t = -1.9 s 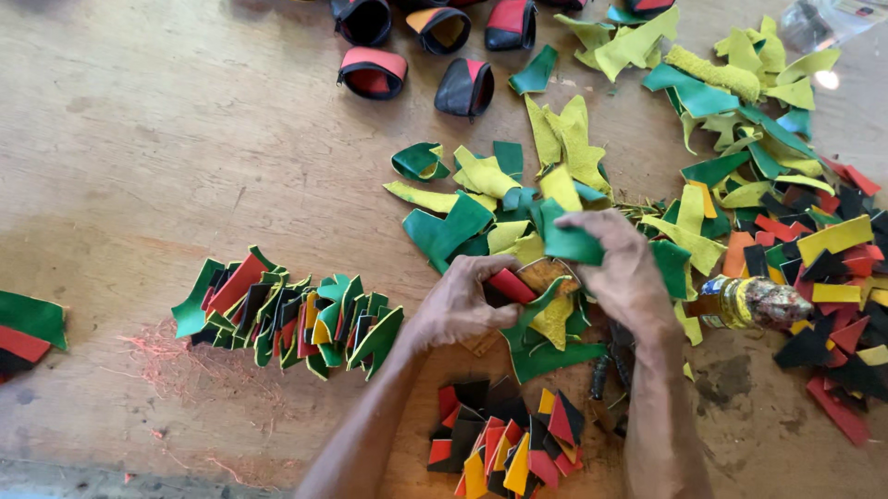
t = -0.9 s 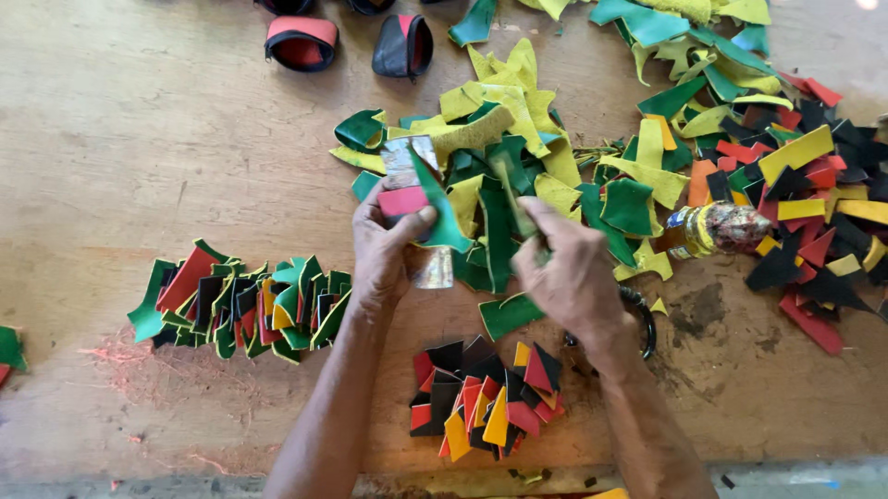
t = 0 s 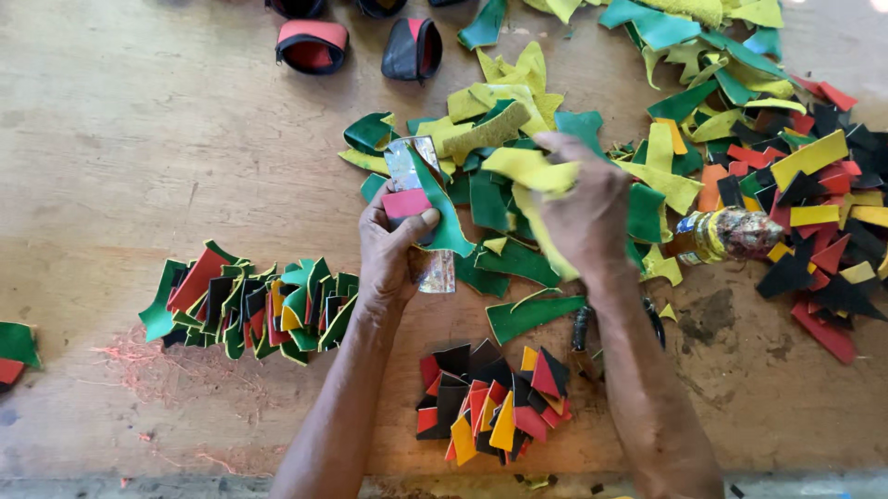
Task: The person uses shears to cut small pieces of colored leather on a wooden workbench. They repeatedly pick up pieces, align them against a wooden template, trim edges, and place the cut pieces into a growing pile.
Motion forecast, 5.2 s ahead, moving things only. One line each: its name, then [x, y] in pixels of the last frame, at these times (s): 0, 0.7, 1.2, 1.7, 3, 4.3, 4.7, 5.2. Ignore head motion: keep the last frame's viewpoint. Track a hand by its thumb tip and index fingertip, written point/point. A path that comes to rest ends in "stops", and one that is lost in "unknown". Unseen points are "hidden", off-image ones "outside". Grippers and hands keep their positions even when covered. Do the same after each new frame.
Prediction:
wooden template strip: [423, 215] [445, 201] [468, 217] [509, 256] [500, 259] [516, 269] [515, 282] [502, 287]
red and black rectangular leather piece: [407, 209] [428, 213] [439, 221] [481, 256] [461, 236] [476, 231] stops
pointed green leather scrap: [441, 219] [465, 218] [478, 231] [509, 278] [498, 248] hidden hidden hidden
green leather piece with yellow back: [534, 180] [586, 204] [557, 209] [563, 204] [549, 244] [550, 245] [536, 265] [529, 269]
left hand: [433, 213]/[423, 183] [457, 216]/[444, 192] [468, 228]/[456, 207] [504, 274]/[501, 243] [488, 246]/[484, 214] [507, 234]/[495, 214] stops
right hand: [539, 173]/[542, 135] [566, 210]/[577, 198] [548, 230]/[570, 174] [547, 234]/[573, 170] [555, 258]/[546, 222] [564, 268]/[562, 206] [550, 287]/[535, 230] [543, 288]/[522, 232]

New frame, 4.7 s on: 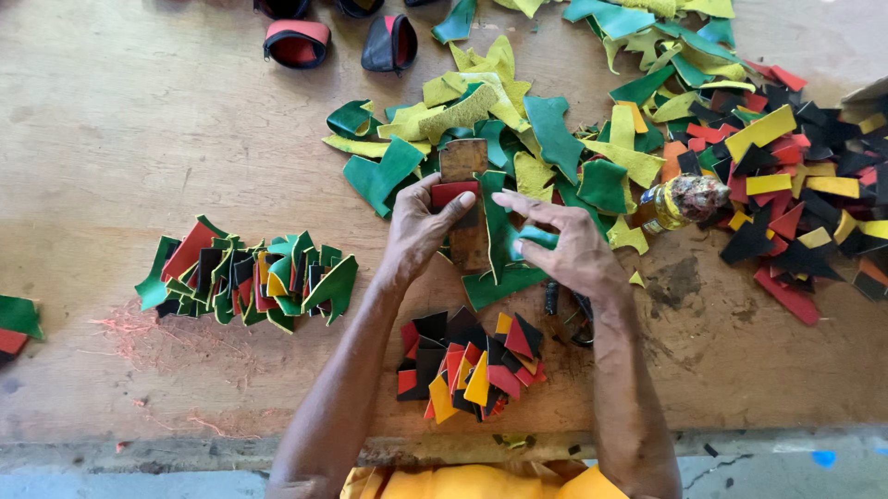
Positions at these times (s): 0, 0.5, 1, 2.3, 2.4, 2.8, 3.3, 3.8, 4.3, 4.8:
wooden template strip: [466, 207] [457, 208] [440, 202] [448, 201] [448, 201] [447, 199] [450, 201] [462, 191] stops
black-handled shears: [569, 291] [569, 291] [569, 291] [569, 291] [569, 291] [569, 291] [569, 291] [569, 291] [586, 269] [611, 271]
red and black rectangular leather piece: [452, 198] [450, 198] [434, 196] [440, 194] [440, 194] [439, 192] [444, 196] [441, 200] [437, 205] [433, 210]
green leather piece with yellow back: [505, 229] [499, 233] [488, 224] [492, 221] [492, 221] [494, 215] [503, 215] [512, 222] [512, 235] [509, 177]
left hand: [473, 196]/[471, 180] [474, 199]/[468, 184] [462, 192]/[453, 169] [466, 191]/[460, 178] [467, 190]/[460, 178] [465, 185]/[459, 170] [468, 186]/[444, 160] [494, 247]/[491, 217] [490, 230]/[499, 221] [487, 200]/[507, 166]
right hand: [519, 249]/[502, 197] [512, 251]/[491, 200] [504, 231]/[519, 190] [481, 227]/[491, 215] [481, 225]/[490, 215] [481, 223]/[488, 210] [488, 219]/[496, 208] [503, 247]/[508, 228] [574, 308]/[610, 280] [613, 318]/[624, 303]

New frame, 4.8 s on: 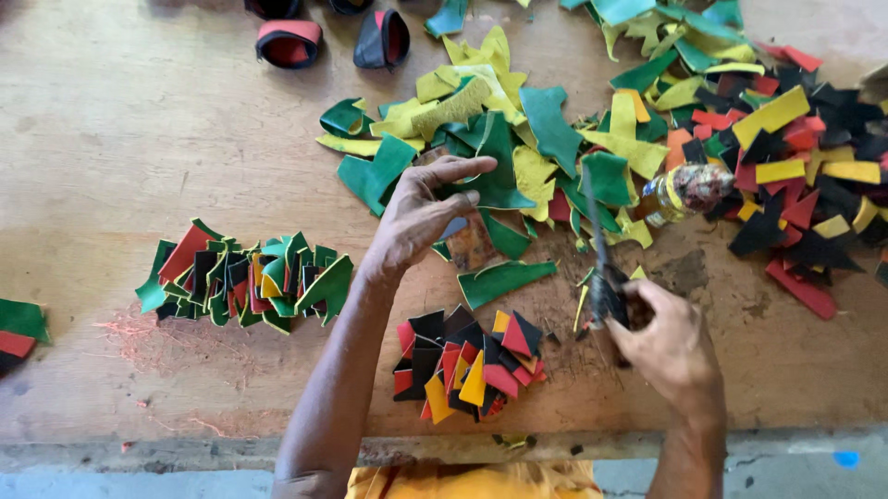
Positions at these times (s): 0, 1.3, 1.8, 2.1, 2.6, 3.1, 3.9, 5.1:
black-handled shears: [604, 270] [536, 277] [537, 277] [546, 273] [570, 248] [570, 277] [580, 256] [537, 268]
green leather piece with yellow back: [494, 177] [509, 184] [502, 195] [508, 217] [499, 228] [514, 245] [492, 216] [518, 203]
left hand: [473, 201]/[491, 166] [503, 207]/[508, 135] [506, 212]/[515, 146] [518, 238]/[539, 172] [505, 230]/[502, 177] [503, 242]/[509, 215] [490, 219]/[494, 193] [522, 220]/[517, 171]
right hand: [607, 318]/[618, 303] [526, 309]/[538, 314] [522, 309]/[535, 320] [525, 306]/[540, 317] [560, 273]/[590, 269] [526, 234]/[535, 203] [584, 297]/[598, 279] [510, 304]/[509, 289]

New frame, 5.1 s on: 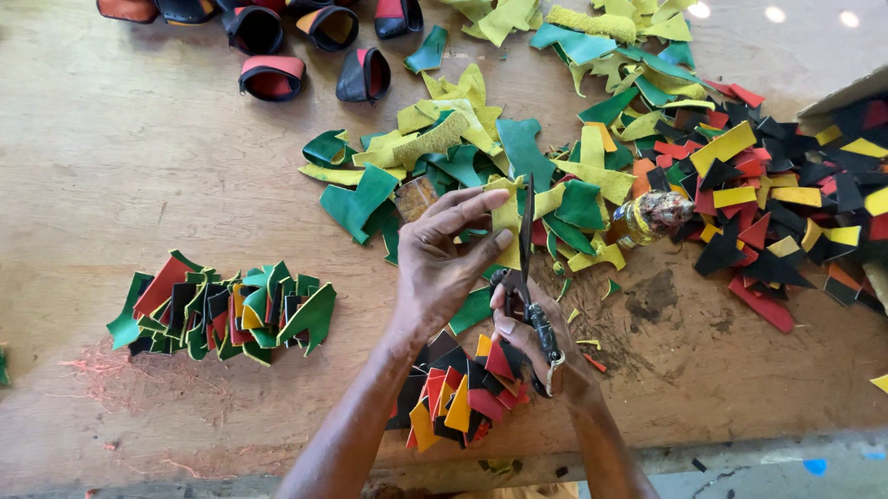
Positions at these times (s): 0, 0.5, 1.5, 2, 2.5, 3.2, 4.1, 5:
wooden template strip: [420, 208] [420, 208] [420, 208] [434, 239] [439, 233] [447, 239] [446, 243] [440, 242]
black-handled shears: [524, 284] [522, 278] [545, 268] [555, 263] stops
red and black rectangular leather piece: [411, 232] [411, 232] [411, 232] [422, 240] [430, 236] [432, 241] [433, 242] [424, 239]
green leather piece with yellow back: [505, 222] [506, 223] [498, 236] [472, 251] [481, 246] [472, 237] [470, 243] [464, 242]
left hand: [509, 238]/[503, 192] [511, 242]/[505, 192] [490, 250]/[491, 240] [434, 244]/[402, 218] [440, 238]/[435, 215] [440, 239]/[441, 217] [446, 235]/[438, 229] [444, 233]/[432, 214]
right hand: [499, 320]/[497, 305] [495, 310]/[500, 309] [508, 276]/[523, 237] [482, 261]/[484, 255] [481, 242]/[489, 214] [473, 232]/[472, 206] [469, 231]/[473, 211] [461, 237]/[465, 214]

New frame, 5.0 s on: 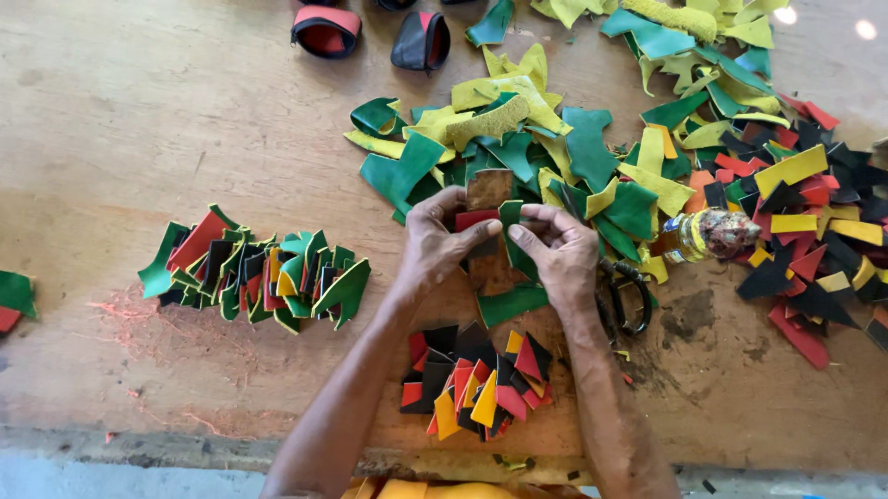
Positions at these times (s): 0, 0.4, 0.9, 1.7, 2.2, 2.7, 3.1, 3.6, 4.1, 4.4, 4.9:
red and black rectangular leather piece: [477, 229] [477, 217] [373, 270] [334, 272] [331, 292] stops
green leather piece with yellow back: [515, 236] [534, 224] [427, 278] [351, 267] [353, 305] stops
red and black tapered leather piece: hidden hidden hidden hidden hidden [455, 311] [483, 302] [484, 295] [493, 289] [503, 293] [503, 292]
left hand: [498, 224]/[487, 202] [486, 225]/[456, 185] [368, 268]/[354, 263] [346, 298]/[351, 306] [363, 308]/[355, 306] [443, 302]/[444, 290] [469, 292]/[473, 282] [477, 276]/[476, 276] [480, 271]/[484, 267] [495, 285]/[497, 273] [495, 267]/[491, 269]
right hand: [513, 230]/[520, 207] [532, 215]/[545, 203] [447, 290]/[436, 272] [364, 274]/[335, 252] [420, 291]/[415, 272] [471, 298]/[463, 284] [493, 294]/[495, 272] [561, 270]/[507, 268] [523, 289]/[512, 262] [512, 282]/[510, 268] [509, 287]/[505, 267]

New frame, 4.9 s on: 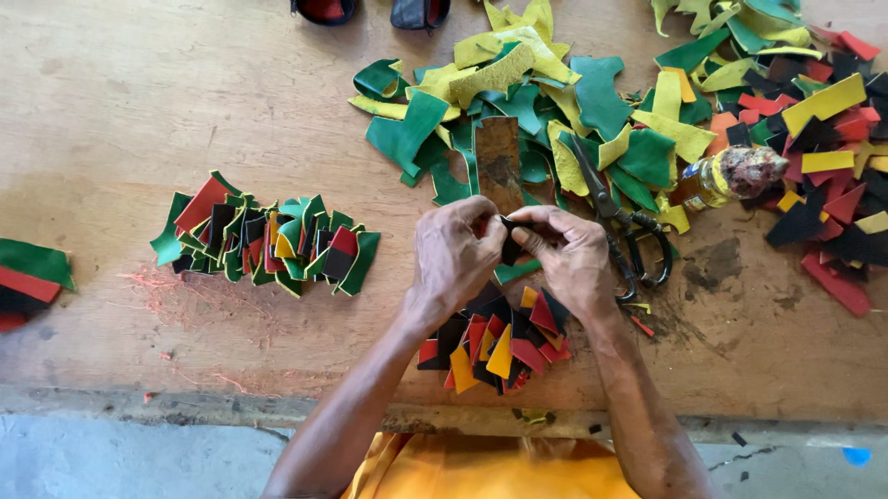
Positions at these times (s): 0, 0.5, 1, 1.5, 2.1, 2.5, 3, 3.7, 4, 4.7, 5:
wooden template strip: [499, 173] [499, 173] [499, 173] [492, 177] [485, 182] [477, 182] [513, 194] stops
red and black tapered leather piece: [508, 240] [513, 240] [521, 230] [541, 207] [530, 206] [530, 208] [501, 196] stops
left hand: [498, 214]/[494, 217] [507, 228]/[507, 214] [501, 220]/[506, 207] [475, 187]/[463, 157] [493, 204]/[467, 155] [469, 173]/[464, 156] [496, 194]/[495, 166] [493, 196]/[491, 179] [493, 193]/[490, 183] stops
right hand: [513, 233]/[509, 214] [522, 220]/[523, 213] [518, 216]/[522, 210] [557, 202]/[560, 187] [551, 202]/[552, 188] [555, 200]/[556, 185] [536, 178]/[550, 159] [534, 199]/[540, 181] stops

